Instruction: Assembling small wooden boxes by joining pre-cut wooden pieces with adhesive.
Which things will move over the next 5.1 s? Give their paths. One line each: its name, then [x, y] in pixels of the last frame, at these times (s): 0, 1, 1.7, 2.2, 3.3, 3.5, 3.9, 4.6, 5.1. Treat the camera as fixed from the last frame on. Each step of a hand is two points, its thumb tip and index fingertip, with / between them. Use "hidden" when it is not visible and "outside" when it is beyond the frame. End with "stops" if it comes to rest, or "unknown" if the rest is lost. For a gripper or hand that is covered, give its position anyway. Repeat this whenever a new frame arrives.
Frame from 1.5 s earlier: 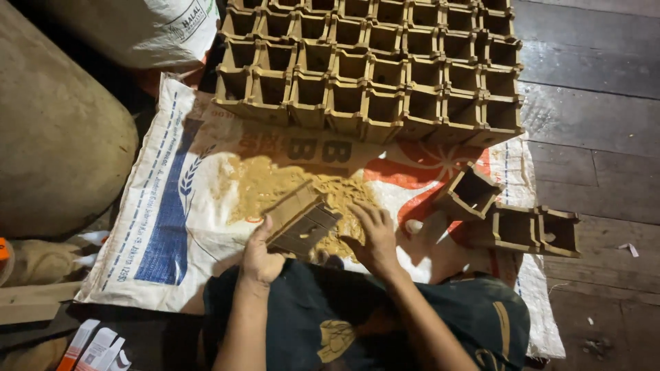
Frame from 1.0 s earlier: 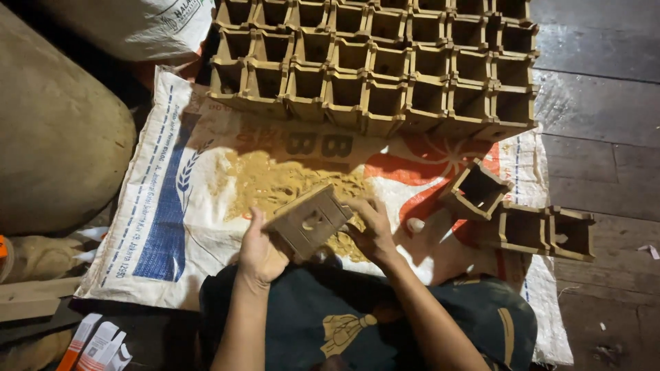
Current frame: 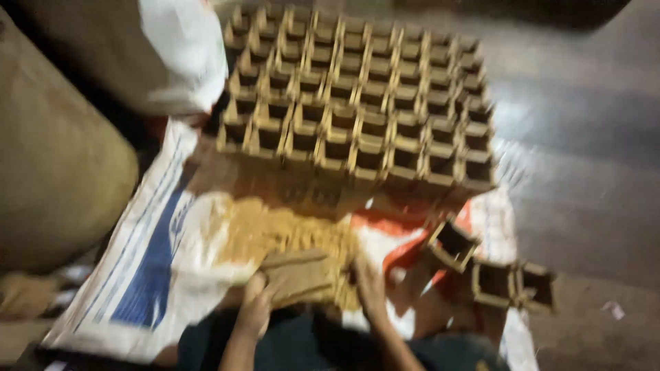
small open-ended wooden box: [297, 277] [259, 308] [273, 282] [272, 297] [280, 288] [280, 286] [280, 288] [285, 292] [288, 293]
left hand: [285, 277]/[280, 260] [260, 321]/[238, 326] [297, 302]/[294, 290] [271, 290]/[268, 269] [276, 269]/[273, 257] [274, 266]/[270, 255] [269, 264]/[278, 261] [279, 272]/[277, 260] [282, 275]/[280, 265]
right hand: [360, 259]/[350, 275] [309, 360]/outside [316, 362]/[312, 360] [324, 343]/[320, 335] [326, 247]/[326, 241] [316, 259]/[312, 258] [322, 263]/[323, 260] [310, 282]/[295, 272] [321, 291]/[301, 276]

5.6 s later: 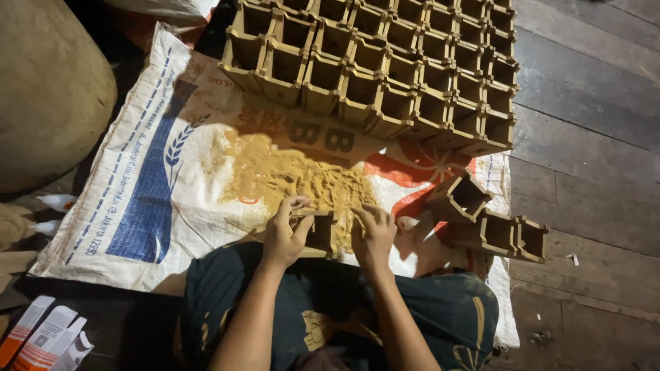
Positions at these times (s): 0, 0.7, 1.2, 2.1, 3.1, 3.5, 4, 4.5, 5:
small open-ended wooden box: [315, 233] [323, 232] [325, 229] [326, 233] [331, 230] [327, 231] [323, 229] [325, 225] [328, 226]
left hand: [311, 215]/[306, 200] [318, 221]/[315, 205] [321, 217]/[318, 203] [322, 228]/[324, 210] [325, 220]/[320, 204] [324, 223]/[322, 207] [322, 221]/[321, 208] [319, 218]/[311, 204] [322, 218]/[313, 204]
right hand: [359, 222]/[352, 213] [362, 202]/[362, 201] [340, 201]/[340, 193] [322, 219]/[326, 215] [355, 222]/[354, 221] [341, 221]/[338, 217] [329, 231]/[318, 219] [370, 231]/[370, 226] [365, 221]/[368, 222]

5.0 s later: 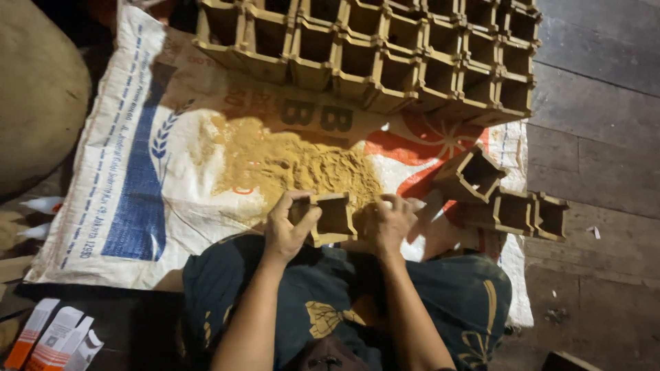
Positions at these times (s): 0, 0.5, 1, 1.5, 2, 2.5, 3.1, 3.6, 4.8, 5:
small open-ended wooden box: [327, 217] [316, 220] [320, 220] [320, 220] [327, 217] [334, 210] [322, 204] stops
left hand: [320, 210]/[310, 195] [319, 213]/[318, 196] [320, 218]/[320, 196] [321, 214]/[319, 195] [330, 230]/[315, 191] [318, 240]/[316, 187] [309, 232]/[304, 178] [316, 231]/[303, 175] stops
right hand: [369, 205]/[372, 206] [320, 197]/[324, 203] [333, 215]/[319, 202] [337, 212]/[317, 215] [383, 219]/[381, 210] [367, 225]/[364, 223] [364, 221]/[365, 219] [347, 224]/[350, 219] [353, 219]/[354, 215] [354, 220]/[357, 210]

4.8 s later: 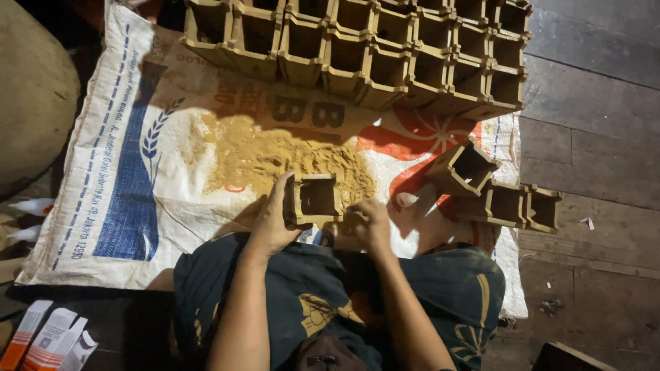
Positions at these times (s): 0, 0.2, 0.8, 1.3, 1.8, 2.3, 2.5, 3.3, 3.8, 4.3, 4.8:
small open-ended wooden box: [312, 199] [313, 199] [313, 199] [312, 199] [315, 199] [317, 197] [317, 197] [310, 198] [296, 188] [308, 193] [309, 194]
left hand: [310, 228]/[293, 170] [310, 228]/[293, 171] [308, 228]/[295, 168] [309, 225]/[292, 167] [312, 226]/[294, 169] [307, 225]/[299, 170] [309, 223]/[297, 170] [308, 223]/[290, 167] [297, 213]/[268, 165] [299, 215]/[290, 168] [298, 217]/[294, 169]
right hand: [347, 214]/[347, 211] [346, 215]/[349, 205] [336, 211]/[339, 203] [366, 216]/[367, 208] [359, 231]/[355, 229] [313, 220]/[314, 219] [310, 217]/[310, 218] [367, 216]/[362, 208] [330, 219]/[333, 214] [319, 218]/[320, 214] [293, 223]/[301, 213]

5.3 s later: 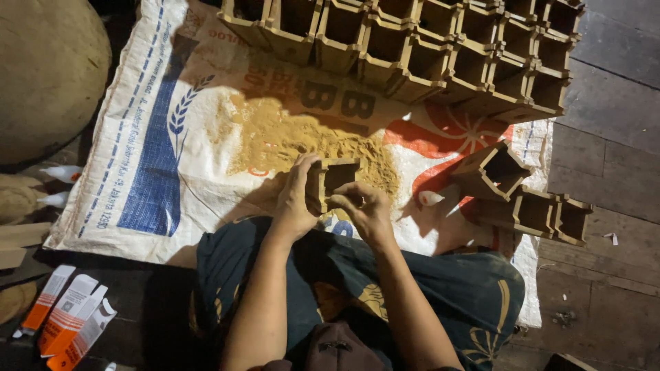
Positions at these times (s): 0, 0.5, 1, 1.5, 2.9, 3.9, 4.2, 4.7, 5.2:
right hand: [323, 198]/[330, 189] [382, 215]/[388, 203] [374, 195]/[378, 194] [322, 209]/[328, 205] [363, 227]/[363, 220] [322, 207]/[326, 205] [317, 205]/[326, 201] [368, 189]/[365, 187] [414, 208]/[451, 204]

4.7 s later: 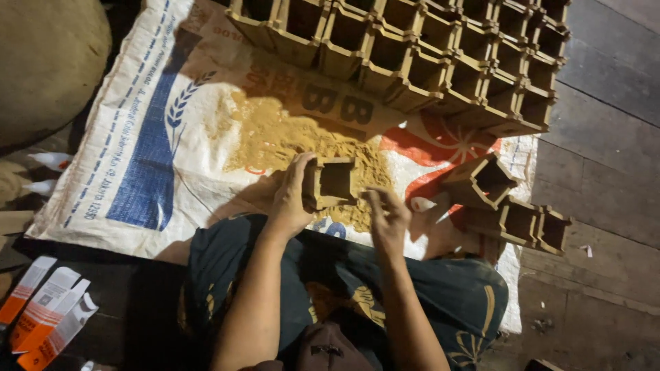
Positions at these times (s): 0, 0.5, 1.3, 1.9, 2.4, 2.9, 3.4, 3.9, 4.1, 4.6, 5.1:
small white glue bottle: [421, 204] [420, 207] [379, 220] [378, 222] [373, 220] [372, 221] [371, 221] [385, 210] [386, 195] [377, 190] [375, 188]
right hand: [366, 190]/[363, 188] [407, 213]/[442, 211] [372, 223]/[383, 212] [374, 223]/[383, 213] [371, 220]/[376, 214] [371, 221]/[375, 214] [371, 221]/[374, 213] [383, 213]/[390, 207] [386, 197]/[390, 190] [376, 192]/[380, 183] [373, 193]/[378, 185]

